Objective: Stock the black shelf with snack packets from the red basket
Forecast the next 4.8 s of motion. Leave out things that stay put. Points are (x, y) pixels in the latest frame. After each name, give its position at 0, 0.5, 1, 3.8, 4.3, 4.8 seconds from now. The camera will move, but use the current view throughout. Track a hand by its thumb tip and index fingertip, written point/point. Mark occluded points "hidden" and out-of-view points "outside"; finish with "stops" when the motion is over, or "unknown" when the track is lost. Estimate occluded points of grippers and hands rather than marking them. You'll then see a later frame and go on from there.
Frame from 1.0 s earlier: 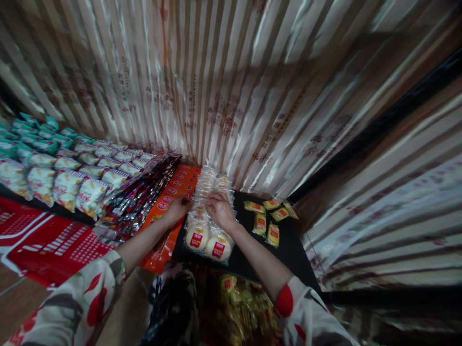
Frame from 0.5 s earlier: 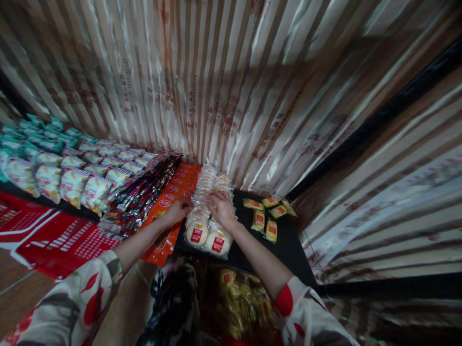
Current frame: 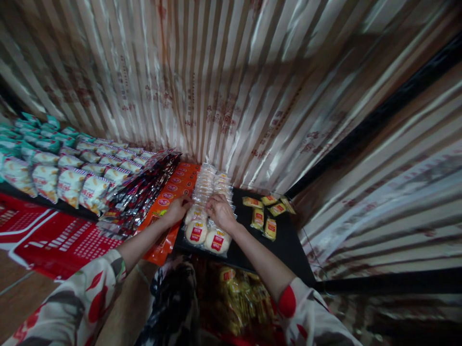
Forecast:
left hand: (192, 204)/(191, 205) (192, 220)/(186, 222) (189, 213)/(188, 215) (225, 173)/(226, 175) stops

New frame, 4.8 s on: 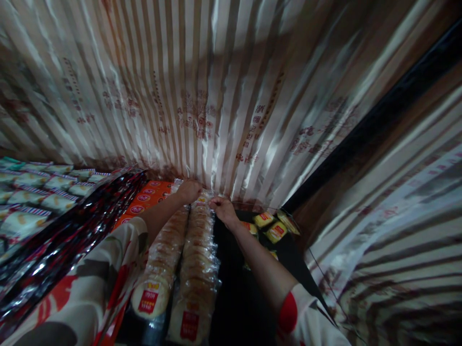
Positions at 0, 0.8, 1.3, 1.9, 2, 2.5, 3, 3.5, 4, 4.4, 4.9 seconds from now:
left hand: (199, 192)/(200, 193) (198, 199)/(197, 201) (198, 198)/(197, 200) (196, 203)/(195, 204) (196, 203)/(195, 204) (196, 203)/(195, 203) (195, 211)/(193, 211) (193, 210)/(192, 210) (195, 211)/(192, 210) (197, 217)/(195, 217) (192, 216)/(192, 216)
right hand: (209, 202)/(209, 205) (211, 202)/(212, 204) (210, 210)/(209, 212) (211, 207)/(213, 210) (211, 211)/(213, 216) (210, 216)/(211, 220) (210, 212)/(210, 217) (212, 217)/(211, 218) (208, 224)/(209, 228) (212, 219)/(210, 222) (212, 220)/(214, 221)

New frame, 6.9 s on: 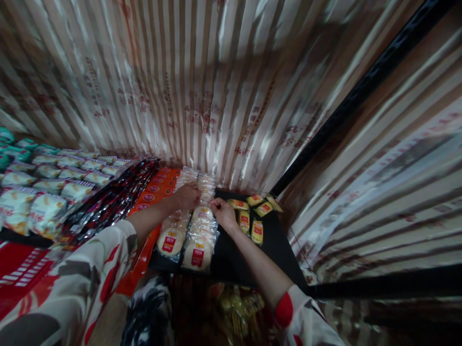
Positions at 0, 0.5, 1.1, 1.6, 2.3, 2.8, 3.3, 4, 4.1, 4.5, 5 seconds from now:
left hand: (198, 201)/(198, 201) (197, 201)/(196, 201) (201, 208)/(199, 208) (198, 207)/(198, 208) (200, 213)/(199, 213) (198, 213)/(196, 214) (200, 227)/(199, 225) (197, 225)/(197, 224) (198, 225)/(197, 225) (197, 225)/(198, 225) (199, 227)/(204, 221)
right hand: (211, 205)/(210, 207) (215, 215)/(216, 221) (212, 211)/(212, 213) (215, 216)/(217, 219) (212, 215)/(212, 219) (210, 228)/(214, 235) (210, 223)/(213, 228) (203, 248)/(210, 252) (200, 256)/(209, 257) (202, 256)/(207, 259) (205, 251)/(209, 251)

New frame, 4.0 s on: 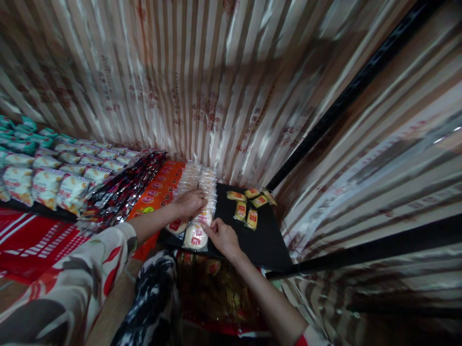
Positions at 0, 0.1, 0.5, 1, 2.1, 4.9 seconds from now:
left hand: (201, 209)/(201, 208) (201, 209)/(201, 209) (201, 209)/(201, 209) (204, 207)/(207, 203) (175, 202)/(170, 195) (188, 158)/(200, 166)
right hand: (206, 227)/(211, 231) (202, 233)/(210, 235) (205, 234)/(208, 237) (207, 231)/(210, 231) (216, 207)/(220, 202) (223, 173)/(213, 172)

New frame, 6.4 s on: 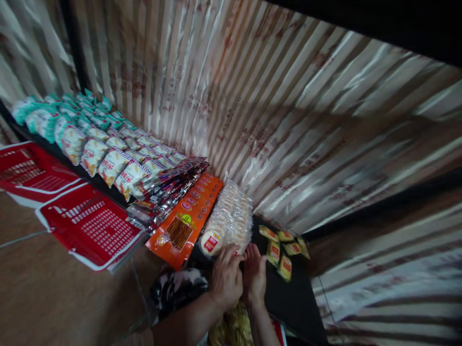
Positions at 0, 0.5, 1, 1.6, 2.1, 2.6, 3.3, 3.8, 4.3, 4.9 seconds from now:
left hand: (236, 272)/(248, 262) (245, 261)/(250, 241) (251, 265)/(248, 237) (247, 258)/(241, 232) (242, 250)/(240, 230) (244, 254)/(240, 230) (244, 255)/(238, 231) (247, 259)/(241, 238) (256, 284)/(262, 281) outside
right hand: (267, 256)/(254, 244) (278, 253)/(267, 239) (271, 218)/(262, 210) (266, 211)/(257, 204) (264, 210)/(251, 201) (271, 214)/(257, 206) (262, 231)/(252, 220) (269, 240)/(258, 229) (290, 270)/(285, 260) outside

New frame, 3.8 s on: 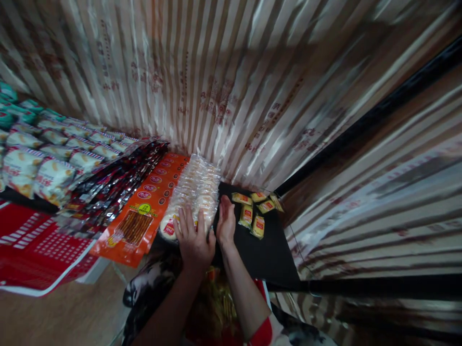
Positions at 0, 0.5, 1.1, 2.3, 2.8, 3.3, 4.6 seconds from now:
left hand: (211, 230)/(203, 212) (223, 253)/(231, 247) (215, 338)/(219, 332) outside outside outside unknown
right hand: (234, 206)/(225, 197) (257, 228)/(253, 220) outside/(235, 337) outside outside outside (249, 201)/(244, 197)

